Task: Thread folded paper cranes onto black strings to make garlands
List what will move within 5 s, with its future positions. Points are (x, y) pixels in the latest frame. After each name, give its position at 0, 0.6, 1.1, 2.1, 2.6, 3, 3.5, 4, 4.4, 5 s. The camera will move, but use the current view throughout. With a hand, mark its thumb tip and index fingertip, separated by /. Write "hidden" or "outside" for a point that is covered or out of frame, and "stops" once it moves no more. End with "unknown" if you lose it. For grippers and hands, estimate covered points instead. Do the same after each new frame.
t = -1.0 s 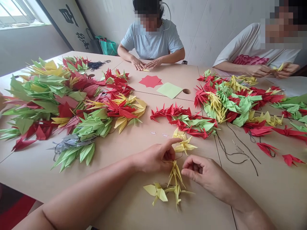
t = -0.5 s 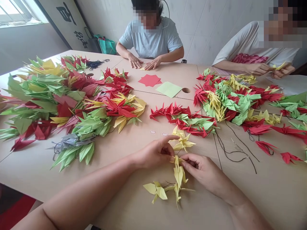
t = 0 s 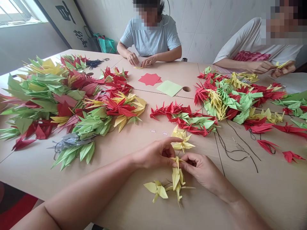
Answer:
left hand: (179, 167)/(184, 143) (182, 159)/(177, 155) (180, 162)/(181, 158) (184, 161)/(177, 159) (182, 157)/(179, 157) (182, 157)/(179, 158) (182, 158)/(179, 158) (182, 159)/(177, 158) (183, 158)/(177, 157) (182, 155)/(177, 155)
right hand: (176, 162)/(178, 169) (178, 158)/(182, 166) (180, 157)/(182, 165) (177, 160)/(183, 168) (178, 158)/(181, 165) (178, 158)/(181, 166) (178, 158)/(183, 166) stops

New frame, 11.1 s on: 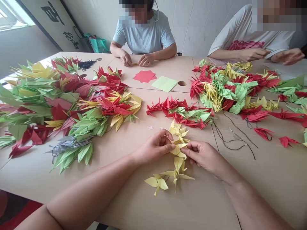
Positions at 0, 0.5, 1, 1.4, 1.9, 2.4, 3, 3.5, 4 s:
left hand: (180, 146)/(173, 142) (179, 152)/(175, 148) (182, 159)/(180, 153) (175, 149)/(173, 150) (177, 149)/(171, 150) (172, 142)/(166, 143) (173, 142)/(166, 143) (179, 151)/(172, 145) (182, 153)/(171, 147)
right hand: (179, 147)/(183, 155) (182, 142)/(180, 141) (184, 141)/(182, 135) (188, 141)/(192, 144) (177, 154)/(181, 161) (177, 174)/(183, 180) (178, 151)/(180, 158) (176, 151)/(177, 156) (175, 155)/(178, 159)

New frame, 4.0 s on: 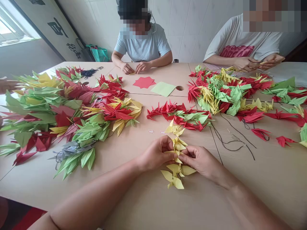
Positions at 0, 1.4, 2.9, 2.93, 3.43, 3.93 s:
right hand: (176, 157)/(180, 161) (177, 155)/(183, 161) (178, 151)/(181, 159) stops

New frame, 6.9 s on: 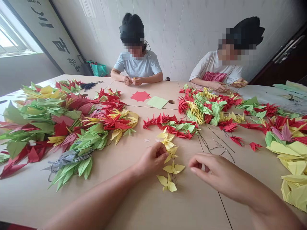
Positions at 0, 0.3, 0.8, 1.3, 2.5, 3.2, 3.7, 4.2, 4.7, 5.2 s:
yellow paper crane garland on black string: (169, 159) (170, 163) (171, 158) (171, 157) (172, 156) (172, 156) (173, 154) (171, 149) stops
left hand: (169, 153)/(166, 155) (170, 170)/(166, 165) (175, 164)/(168, 162) (178, 165)/(169, 162) (179, 168)/(173, 153) (176, 175)/(176, 151) (173, 161)/(173, 147) (167, 154)/(167, 142) (165, 158)/(169, 147) (166, 158)/(169, 148)
right hand: (195, 170)/(193, 170) (177, 169)/(180, 170) (173, 163)/(175, 170) (173, 162)/(176, 169) (175, 160)/(179, 166) (178, 156)/(180, 161) (185, 152)/(186, 156) (188, 149)/(188, 151) (189, 152)/(190, 154) (190, 145)/(189, 144)

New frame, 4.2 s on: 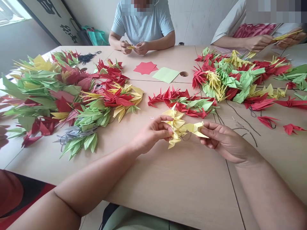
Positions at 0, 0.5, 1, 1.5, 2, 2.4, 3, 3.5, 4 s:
left hand: (173, 133)/(173, 120) (170, 138)/(176, 126) (172, 138)/(176, 127) (176, 138)/(177, 129) (176, 137)/(178, 129) (177, 138)/(178, 129) (176, 149)/(186, 133) (177, 144)/(180, 129) (182, 145)/(182, 130)
right hand: (200, 129)/(199, 132) (202, 132)/(202, 134) (202, 124)/(201, 123) (185, 144)/(182, 143) (189, 140)/(188, 143) (186, 144)/(185, 143) (189, 142)/(191, 141) (194, 151)/(198, 146) (183, 148)/(187, 151)

